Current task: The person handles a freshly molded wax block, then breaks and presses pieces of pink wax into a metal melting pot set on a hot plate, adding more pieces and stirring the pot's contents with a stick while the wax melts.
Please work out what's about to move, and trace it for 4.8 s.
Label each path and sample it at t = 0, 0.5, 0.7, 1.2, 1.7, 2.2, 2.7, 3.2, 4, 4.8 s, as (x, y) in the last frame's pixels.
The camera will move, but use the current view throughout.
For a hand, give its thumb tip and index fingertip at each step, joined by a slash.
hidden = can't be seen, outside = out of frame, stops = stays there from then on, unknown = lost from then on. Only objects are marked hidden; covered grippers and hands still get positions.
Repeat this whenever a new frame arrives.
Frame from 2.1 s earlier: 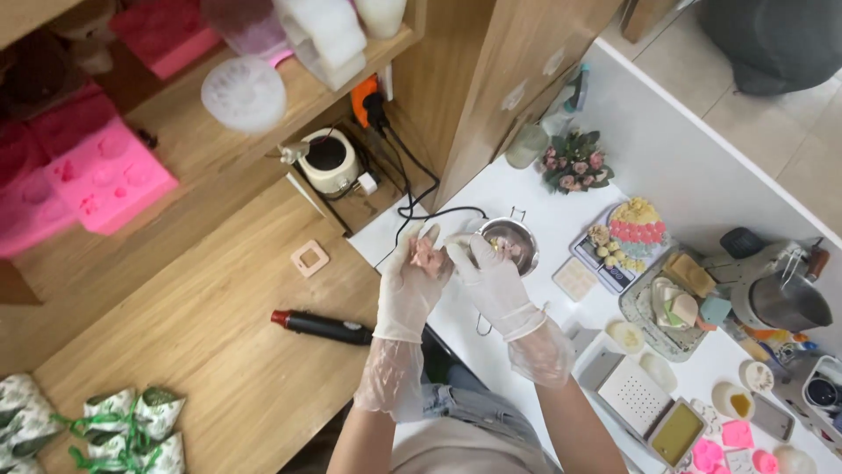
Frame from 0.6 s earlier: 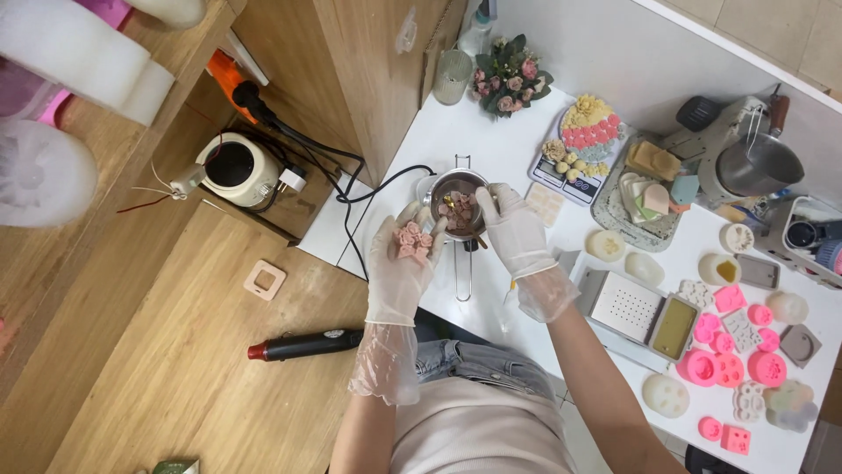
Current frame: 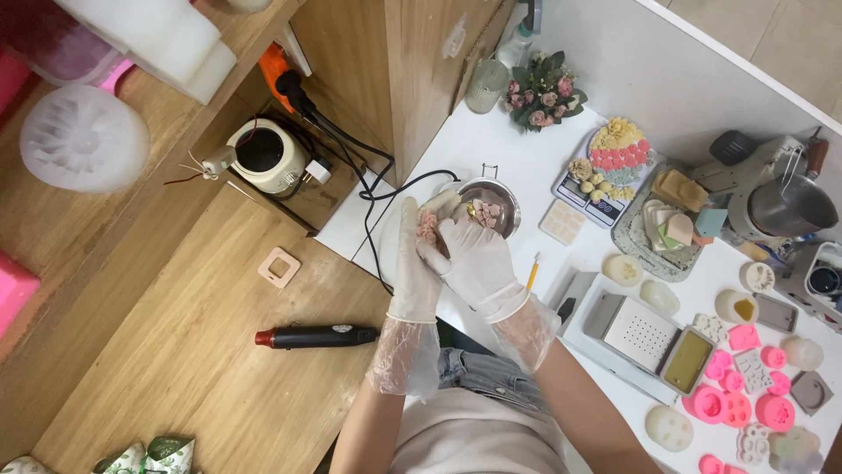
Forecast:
pink molded wax piece: (428, 226) (446, 239) (462, 227) (483, 220) hidden hidden hidden hidden (464, 204) (473, 203)
left hand: (403, 203)/(451, 191) (435, 206)/(456, 204) (452, 199)/(465, 202) (484, 180)/(489, 196) (495, 188)/(495, 206) (488, 190)/(492, 215) (495, 182)/(494, 203) (490, 170)/(492, 186) (455, 162)/(485, 181) (460, 168)/(490, 167)
right hand: (421, 243)/(445, 241) (440, 237)/(443, 222) (454, 230)/(454, 218) (470, 228)/(464, 210) (464, 206)/(468, 224) (463, 214)/(463, 228) (478, 209)/(469, 204) (474, 208)/(472, 193) (491, 211)/(496, 222) (486, 201)/(489, 209)

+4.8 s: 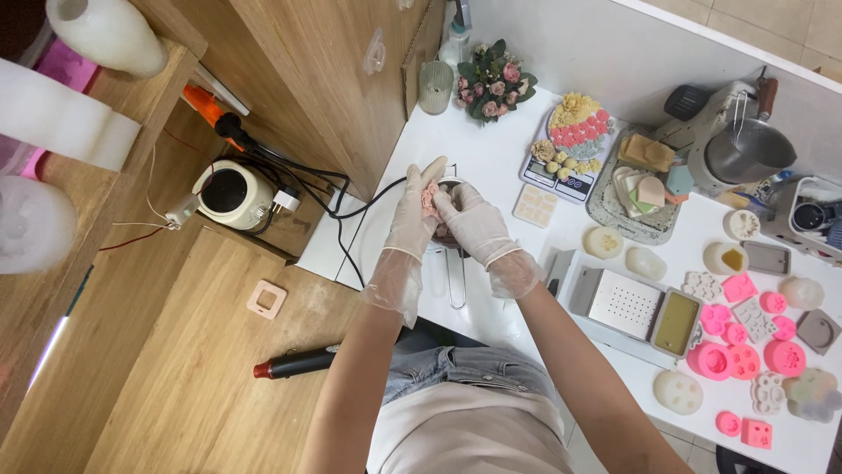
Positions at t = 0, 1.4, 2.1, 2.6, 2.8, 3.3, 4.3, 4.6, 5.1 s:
pink molded wax piece: (429, 199) (454, 202) (449, 198) (449, 201) (451, 198) (452, 204) (448, 207) (449, 205) (437, 197)
left hand: (411, 166)/(442, 160) (441, 188)/(449, 189) (436, 174)/(461, 178) (444, 180)/(455, 174) (446, 180)/(455, 174) (449, 180)/(453, 189) (454, 201)/(448, 205) (456, 200)/(447, 210) (446, 195)/(438, 207)
right hand: (435, 195)/(444, 201) (467, 189)/(467, 198) (451, 203)/(473, 210) (449, 195)/(459, 198) (451, 192)/(464, 196) (450, 194)/(462, 206) (449, 209)/(457, 217) (448, 210)/(456, 216) (466, 220)/(472, 212)

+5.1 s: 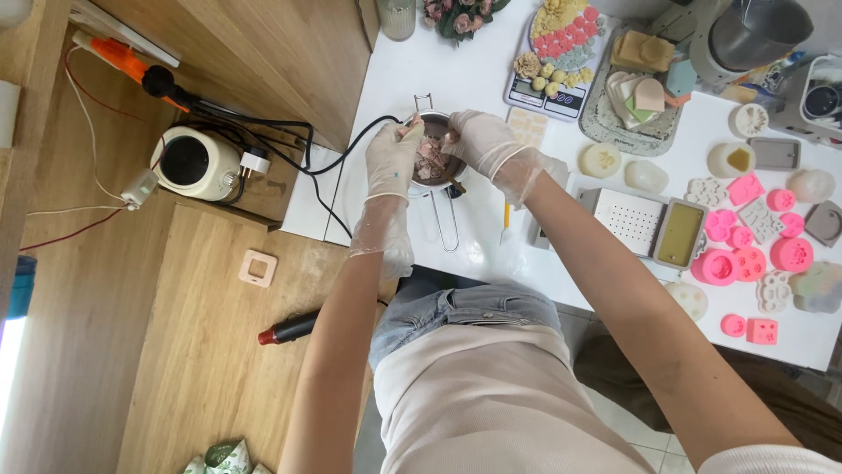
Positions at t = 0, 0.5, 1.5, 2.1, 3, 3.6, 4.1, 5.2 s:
pink molded wax piece: (412, 126) (410, 125) (432, 143) (429, 142) (431, 136) (419, 137) (434, 141) (428, 145)
left hand: (422, 123)/(415, 138) (420, 134)/(414, 127) (432, 144)/(438, 138) (432, 140)/(434, 138) (432, 136)/(426, 137) (412, 119)/(411, 114) (432, 137)/(428, 135) (425, 140)/(423, 141)
right hand: (448, 148)/(454, 137) (453, 143)/(453, 135) (434, 145)/(440, 146) (431, 151)/(437, 147) (427, 150)/(442, 137) (424, 141)/(427, 154) (433, 140)/(437, 157) (430, 135)/(431, 152)

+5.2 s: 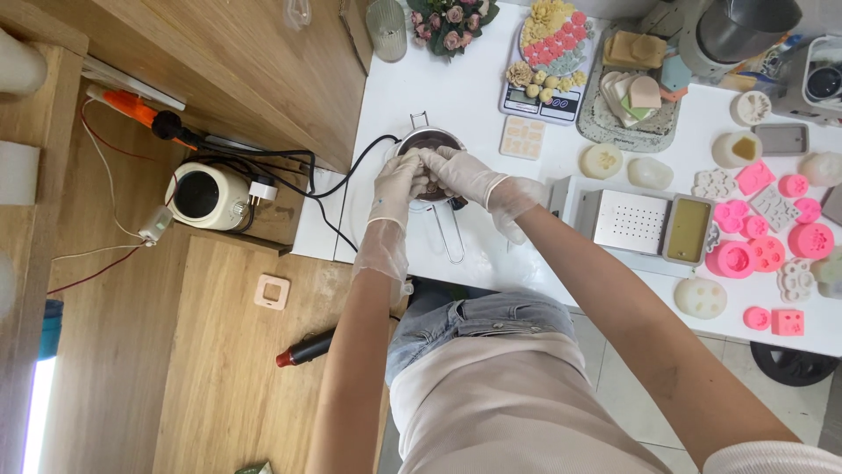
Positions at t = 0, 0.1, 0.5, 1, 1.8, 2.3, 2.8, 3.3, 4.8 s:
left hand: (418, 154)/(417, 155) (422, 153)/(424, 163) (424, 158)/(422, 156) (428, 168)/(422, 156) (415, 142)/(434, 174) (416, 151)/(419, 155) (413, 141)/(416, 164) (412, 136)/(411, 154) (270, 276)/(270, 269)
right hand: (422, 150)/(425, 165) (423, 143)/(424, 170) (429, 153)/(428, 161) (427, 140)/(431, 174) (424, 140)/(437, 173) (411, 146)/(424, 163) (411, 139)/(430, 162) (417, 147)/(430, 153) (449, 161)/(453, 156)

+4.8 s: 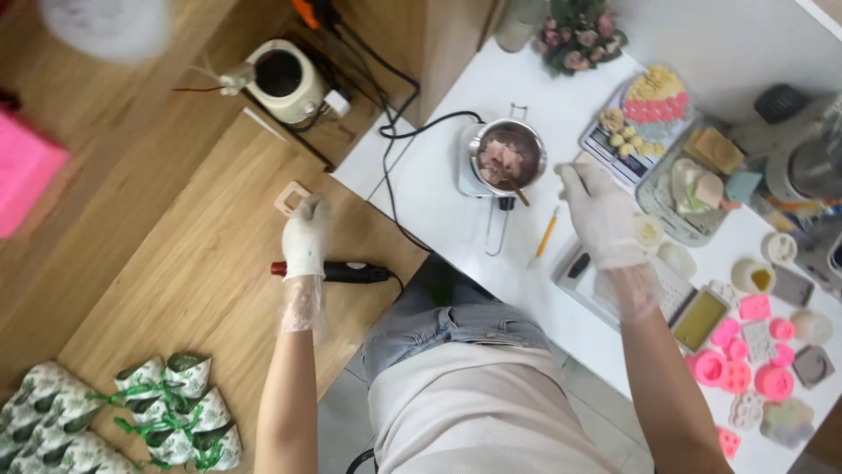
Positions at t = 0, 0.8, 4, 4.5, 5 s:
square peach wax frame: (292, 199) (307, 228) (613, 364) (632, 346) (643, 306)
left hand: (330, 203)/(329, 196) (325, 240)/(281, 224) unknown
right hand: (560, 175)/(560, 173) (525, 264)/(540, 262) (641, 342)/(615, 362) (668, 332)/(642, 341) (687, 294)/(660, 296)

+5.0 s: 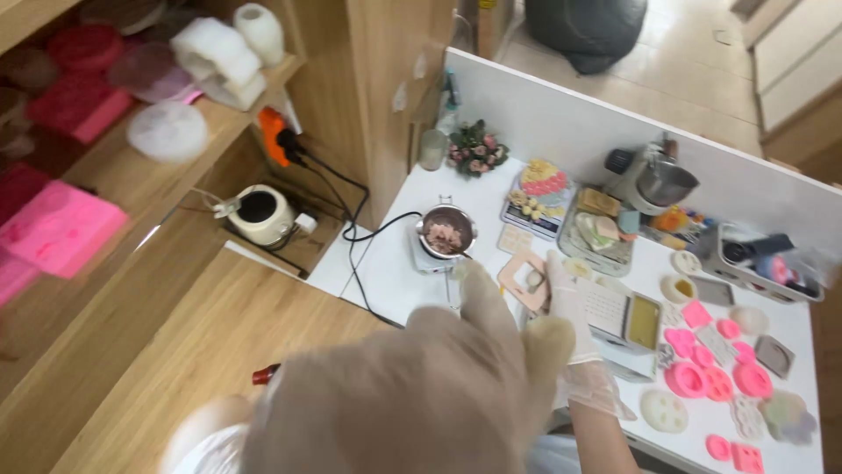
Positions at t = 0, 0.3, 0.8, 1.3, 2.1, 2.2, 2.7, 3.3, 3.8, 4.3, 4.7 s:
square peach wax frame: (525, 279) (499, 279) (488, 290) (523, 311) (462, 294) (455, 295) (427, 299) (405, 302) (398, 306) stops
metal melting pot on hot plate: (445, 233) (445, 233) (445, 233) (445, 233) (445, 233) (445, 233) (445, 233) (419, 228) stops
right hand: (551, 259)/(536, 269) (526, 266)/(507, 278) (499, 269)/(488, 297) (526, 275)/(519, 309) (547, 261)/(521, 272) (537, 258)/(517, 267) (478, 274)/(478, 271) (466, 271)/(465, 266) (459, 268)/(455, 268) (461, 269)/(456, 269) (461, 266)/(451, 277)

